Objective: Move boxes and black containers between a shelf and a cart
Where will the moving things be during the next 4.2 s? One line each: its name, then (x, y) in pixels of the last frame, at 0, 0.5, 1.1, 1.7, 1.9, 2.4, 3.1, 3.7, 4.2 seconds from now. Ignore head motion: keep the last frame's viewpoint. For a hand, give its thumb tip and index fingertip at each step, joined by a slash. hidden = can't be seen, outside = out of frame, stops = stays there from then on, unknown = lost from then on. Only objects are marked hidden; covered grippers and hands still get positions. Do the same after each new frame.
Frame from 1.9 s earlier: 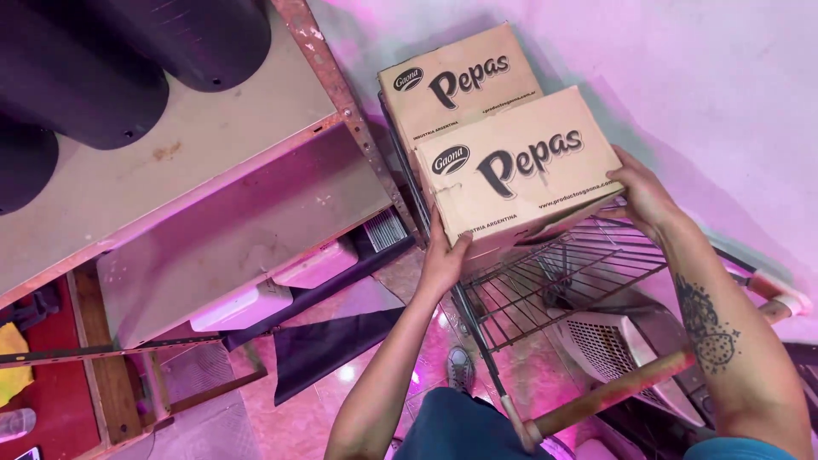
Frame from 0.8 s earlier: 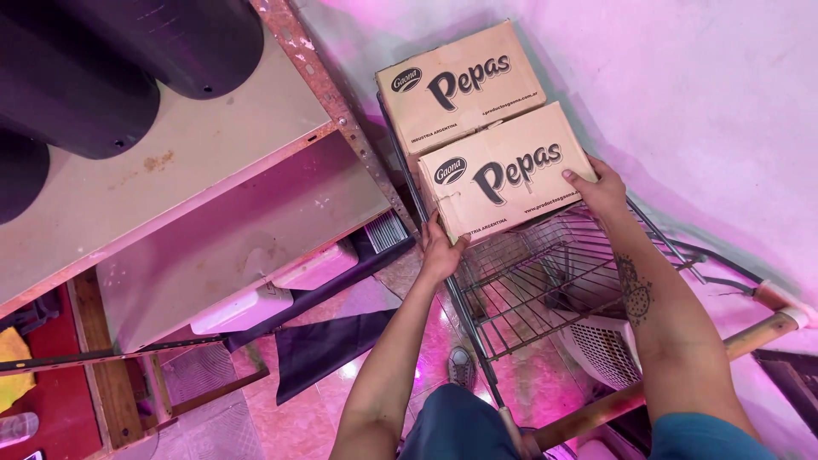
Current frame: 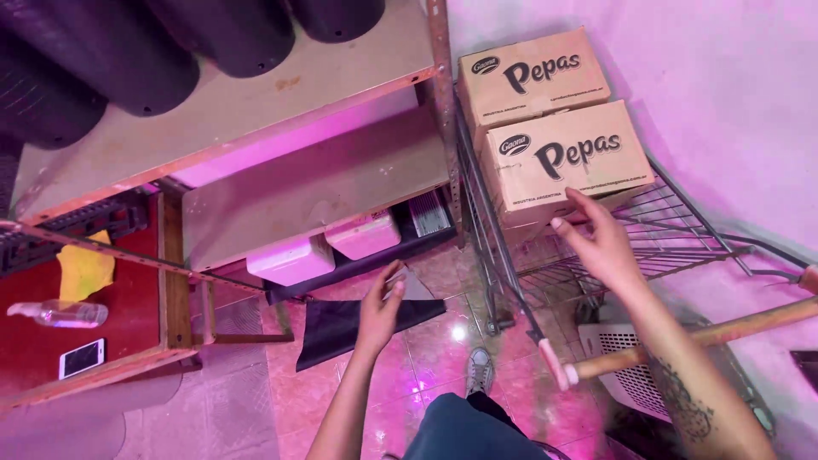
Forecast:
bent black plastic pot stack: (38, 96) (38, 96) (38, 96) (38, 96) (38, 96) (38, 96) (38, 96) (36, 109) outside
left hand: (400, 283)/(398, 261) outside/(223, 448) outside outside outside (57, 383)/(43, 355) outside outside outside
right hand: (553, 227)/(566, 191) (427, 431)/(435, 383) outside/(400, 448) outside outside/(309, 458) (154, 341)/(178, 298) (58, 128)/(85, 102) (29, 77)/(79, 61) outside/(36, 87)

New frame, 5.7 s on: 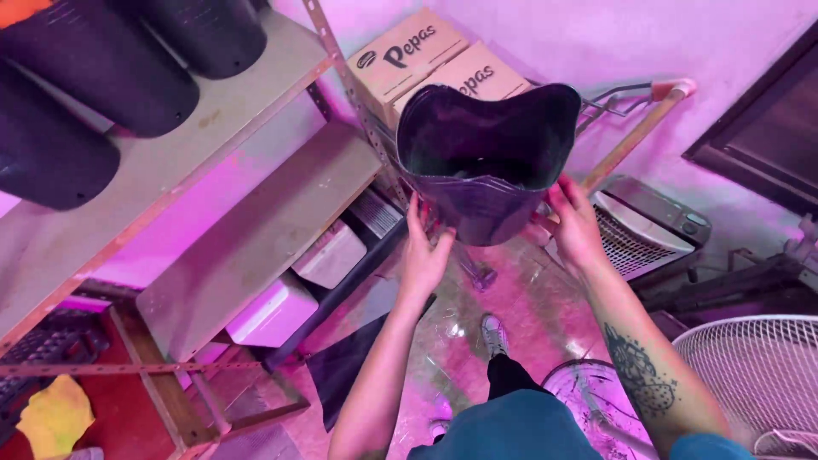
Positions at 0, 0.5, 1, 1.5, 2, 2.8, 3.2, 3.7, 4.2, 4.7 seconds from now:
bent black plastic pot stack: (486, 160) (508, 73) (502, 70) (517, 51) stops
bent black plastic pot stack: (49, 147) (49, 147) (49, 147) (49, 147) (49, 147) (49, 147) (49, 147) (41, 151) (3, 184) (118, 326)
left hand: (454, 233)/(413, 192) (484, 118)/(459, 81) (483, 105)/(461, 72) (468, 130)/(454, 111) (342, 288)/(333, 274) (46, 364)/(19, 352) outside outside outside (140, 398)/(115, 392)
right hand: (550, 184)/(549, 170) (560, 80)/(563, 72) (547, 76)/(552, 67) (553, 77)/(563, 73) (517, 173)/(511, 156) (155, 232)/(147, 210) (79, 153)/(86, 144) (49, 105)/(83, 101) (24, 136)/(50, 134) (193, 276)/(188, 258)

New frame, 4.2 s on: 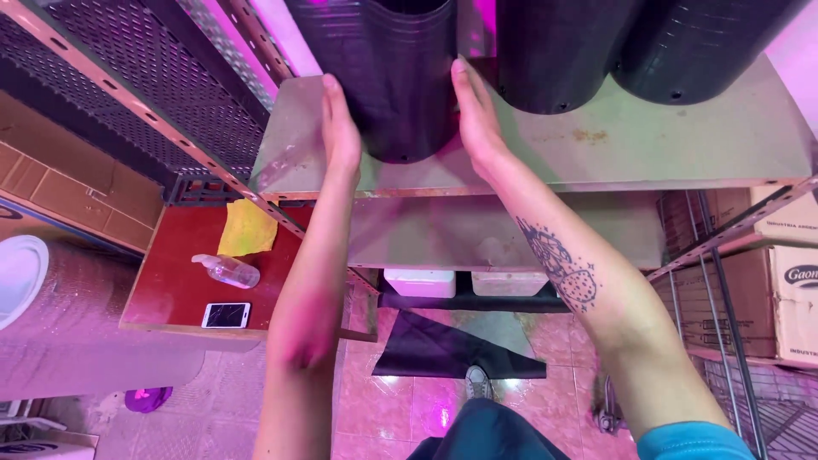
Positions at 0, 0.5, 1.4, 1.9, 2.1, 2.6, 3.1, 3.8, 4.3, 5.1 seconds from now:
bent black plastic pot stack: (390, 77) (374, 281) outside outside outside outside stops
black pot with yellow sprayer: (560, 51) (560, 51) (560, 51) (560, 51) (560, 51) (560, 51) (560, 51) (560, 51) (565, 23) (536, 45)
left hand: (329, 81)/(327, 86) (345, 352)/(329, 320) (743, 384)/(722, 352) outside outside/(815, 284) (740, 342)/(740, 314) (483, 345)/(491, 311) (455, 160)/(461, 140) (488, 37)/(473, 32) (474, 42)/(469, 42)
right hand: (459, 66)/(461, 59) (479, 325)/(478, 287) outside outside outside outside (741, 441)/(747, 397) (617, 146)/(621, 124) (641, 33)/(636, 30) (621, 46)/(615, 34)

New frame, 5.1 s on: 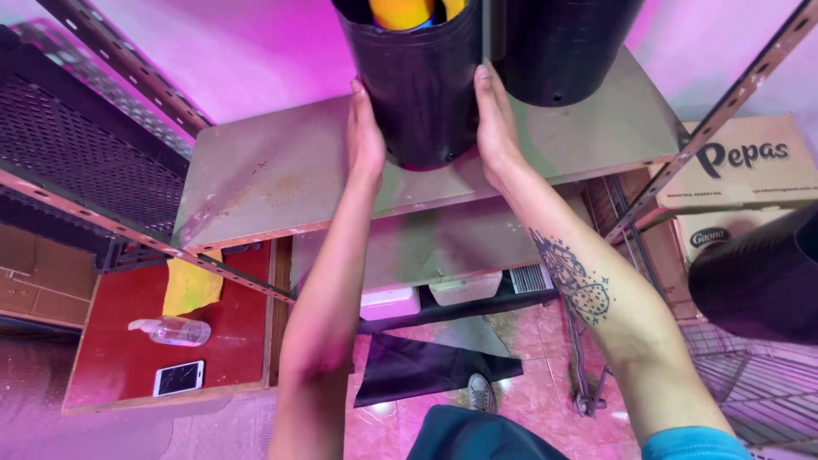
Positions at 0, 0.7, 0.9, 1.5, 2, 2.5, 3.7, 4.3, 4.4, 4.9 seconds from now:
black pot with yellow sprayer: (415, 79) (518, 349) (727, 397) outside outside outside outside stops
left hand: (355, 85)/(361, 81) (482, 438)/(447, 350) outside/(596, 340) outside outside outside/(808, 120) (501, 352)/(493, 312) (376, 279)/(367, 245) (386, 245)/(376, 212) (463, 82)/(440, 63)
right hand: (483, 73)/(486, 60) (613, 432)/(616, 359) outside unknown

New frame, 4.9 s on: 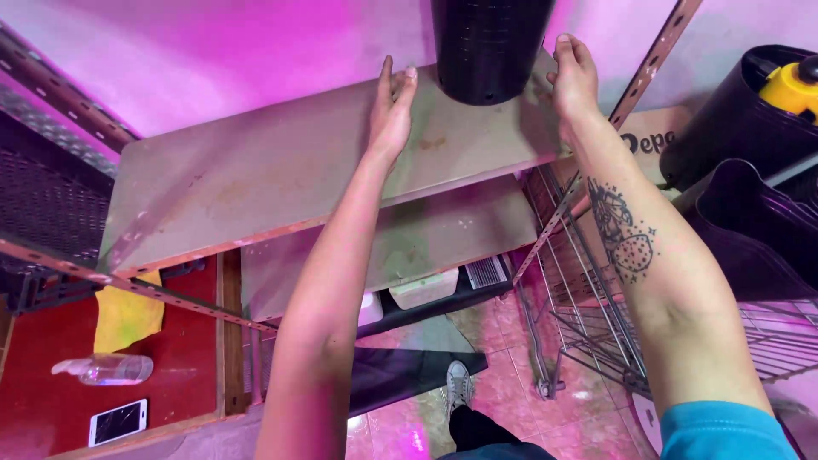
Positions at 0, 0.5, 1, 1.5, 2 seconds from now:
round black plastic pot stack: (489, 49) (486, 54) (454, 78) (425, 233) (649, 276)
left hand: (411, 71)/(386, 57) (440, 19)/(417, 11) (401, 66)/(382, 50) (364, 337)/(345, 275) (568, 437)/(522, 315)
right hand: (563, 38)/(556, 38) (561, 2)/(527, 17) (532, 41)/(510, 49) (518, 305)/(505, 269) (750, 410)/(734, 375)

